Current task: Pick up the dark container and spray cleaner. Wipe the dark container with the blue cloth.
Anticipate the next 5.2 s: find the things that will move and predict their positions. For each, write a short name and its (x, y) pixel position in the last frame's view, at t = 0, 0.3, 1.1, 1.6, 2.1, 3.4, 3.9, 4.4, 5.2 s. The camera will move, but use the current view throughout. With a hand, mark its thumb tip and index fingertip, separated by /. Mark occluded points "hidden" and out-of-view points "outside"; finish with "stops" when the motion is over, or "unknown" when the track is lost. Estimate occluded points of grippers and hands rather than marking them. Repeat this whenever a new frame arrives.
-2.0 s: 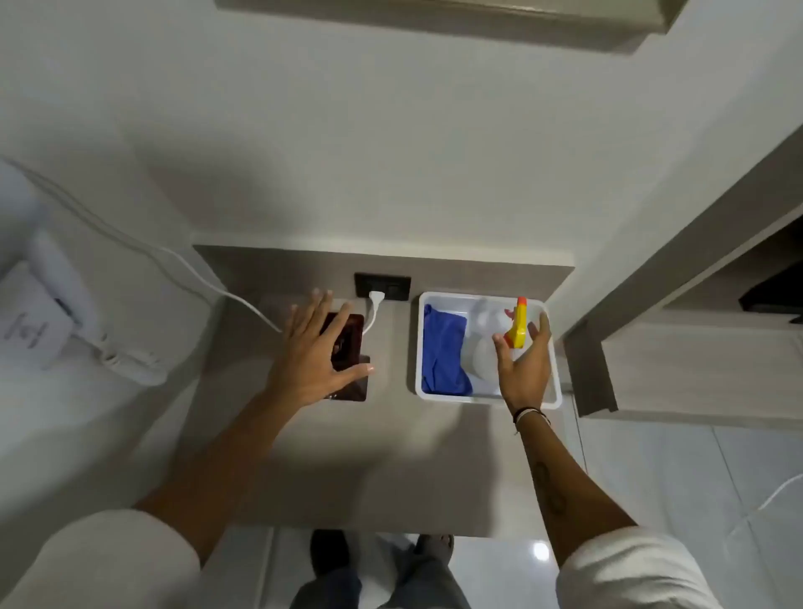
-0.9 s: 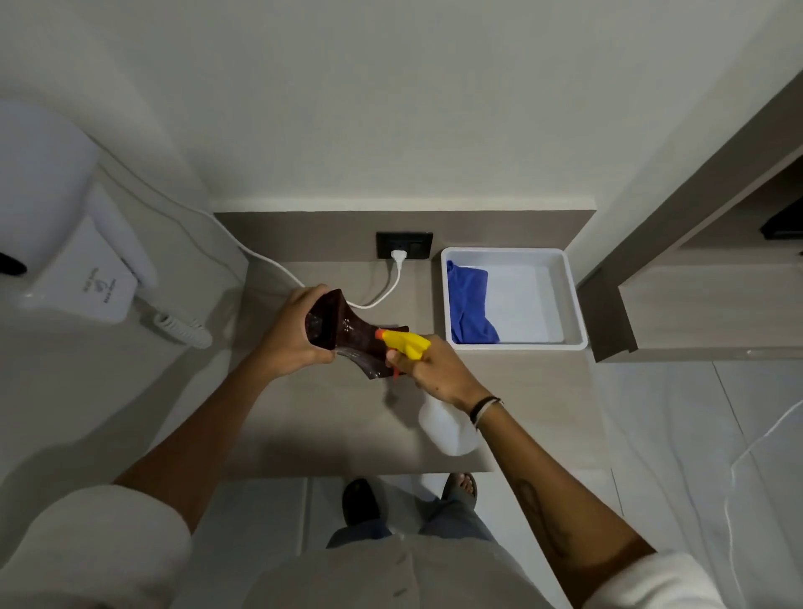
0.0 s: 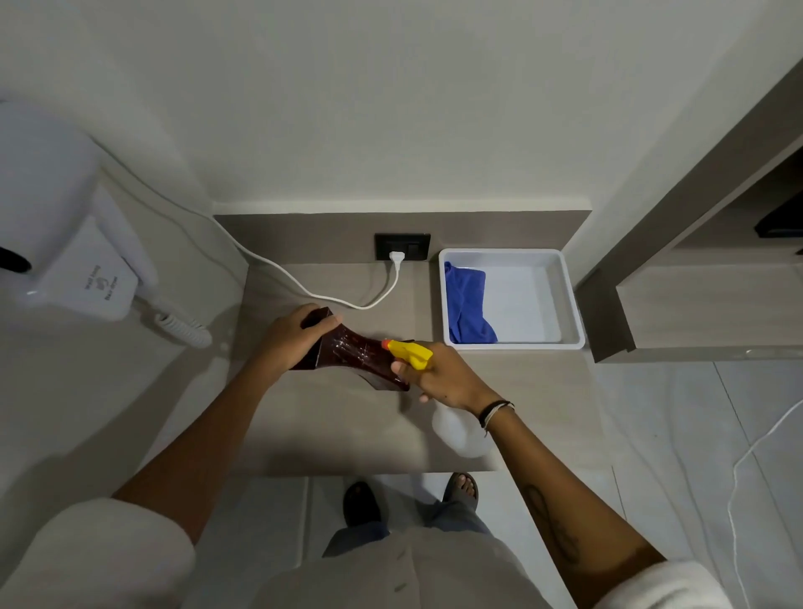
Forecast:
dark red vase-shaped container: (351, 350) (350, 351) (363, 336) (358, 353) (360, 344) (380, 327) (385, 324) (383, 324) (365, 348)
spray bottle with yellow nozzle: (443, 401) (441, 401) (442, 404) (467, 412) (448, 417) (528, 288) stops
blue cloth: (468, 305) (468, 305) (468, 305) (468, 305) (468, 305) (468, 305) (468, 305) (468, 305) (405, 350)
left hand: (340, 314)/(333, 316) (345, 329)/(334, 315) (346, 326)/(329, 327) (345, 318)/(322, 294) (347, 349)/(328, 324) (378, 362)/(367, 292) (389, 359)/(377, 288) (389, 361)/(374, 289) (356, 379)/(338, 319)
right hand: (391, 361)/(387, 347) (386, 362)/(380, 346) (394, 362)/(393, 353) (416, 373)/(431, 379) (396, 381)/(400, 372) (524, 259)/(538, 241) (499, 267)/(536, 223) (448, 322)/(457, 274) (412, 360)/(411, 322)

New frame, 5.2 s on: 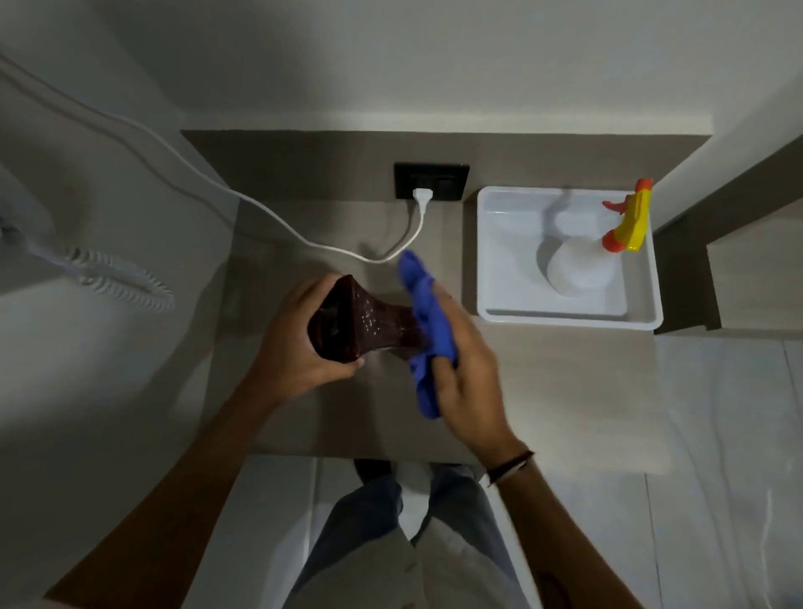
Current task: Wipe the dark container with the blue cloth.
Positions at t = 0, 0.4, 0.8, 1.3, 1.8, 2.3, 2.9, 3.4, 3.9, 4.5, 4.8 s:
dark red vase-shaped container: (374, 325) (367, 326) (367, 326) (371, 332) (366, 341) (373, 347) (364, 347) (378, 342) (369, 339) (380, 344) (381, 344)
blue cloth: (428, 330) (402, 316) (385, 318) (453, 355) (423, 334) (344, 336) (444, 333) (454, 344) (433, 322) (341, 337) (355, 337)
left hand: (362, 363)/(340, 282) (344, 370)/(321, 289) (345, 371)/(328, 286) (345, 337)/(323, 272) (342, 381)/(335, 307) (341, 387)/(332, 316) (330, 391)/(322, 314) (351, 343)/(315, 264) (341, 378)/(332, 301) (342, 384)/(319, 317) (343, 382)/(330, 315)
right hand: (437, 347)/(437, 293) (408, 368)/(400, 304) (397, 372)/(387, 305) (461, 372)/(468, 318) (420, 359)/(427, 306) (351, 399)/(341, 335) (450, 395)/(447, 332) (463, 357)/(468, 309) (433, 359)/(453, 299) (371, 392)/(352, 333) (366, 401)/(347, 335)

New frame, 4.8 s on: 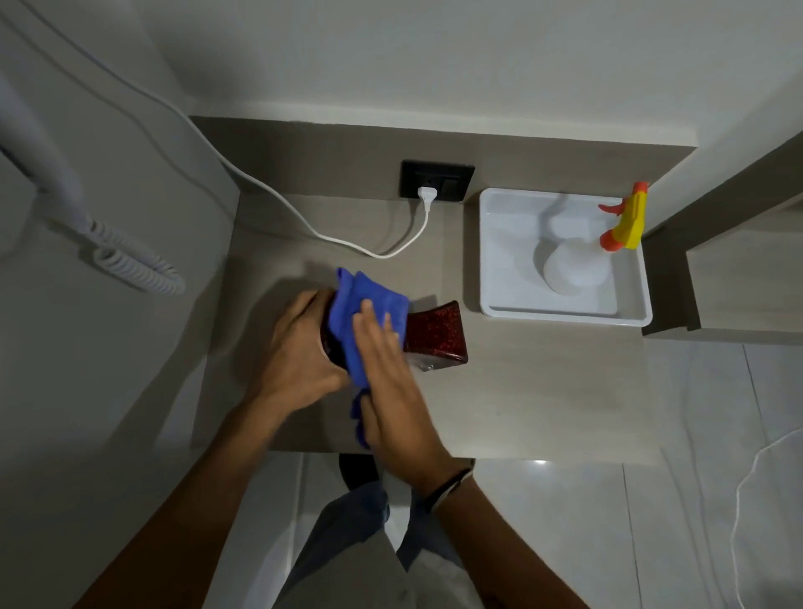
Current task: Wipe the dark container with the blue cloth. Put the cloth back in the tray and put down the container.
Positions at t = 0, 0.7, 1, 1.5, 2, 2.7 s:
dark red vase-shaped container: (394, 333) (395, 318) (390, 318) (404, 319) (403, 320) (412, 303)
blue cloth: (366, 326) (466, 344) (450, 322) (413, 310) (386, 314) (536, 283)
left hand: (357, 369)/(341, 304) (385, 312)/(337, 241) (354, 360)/(344, 283) (373, 357)/(354, 282) (364, 360)/(346, 288) (399, 345)/(394, 255)
right hand: (377, 390)/(363, 321) (476, 354)/(461, 319) (457, 353)/(468, 298) (405, 373)/(413, 304) (384, 388)/(380, 315) (551, 302)/(553, 256)

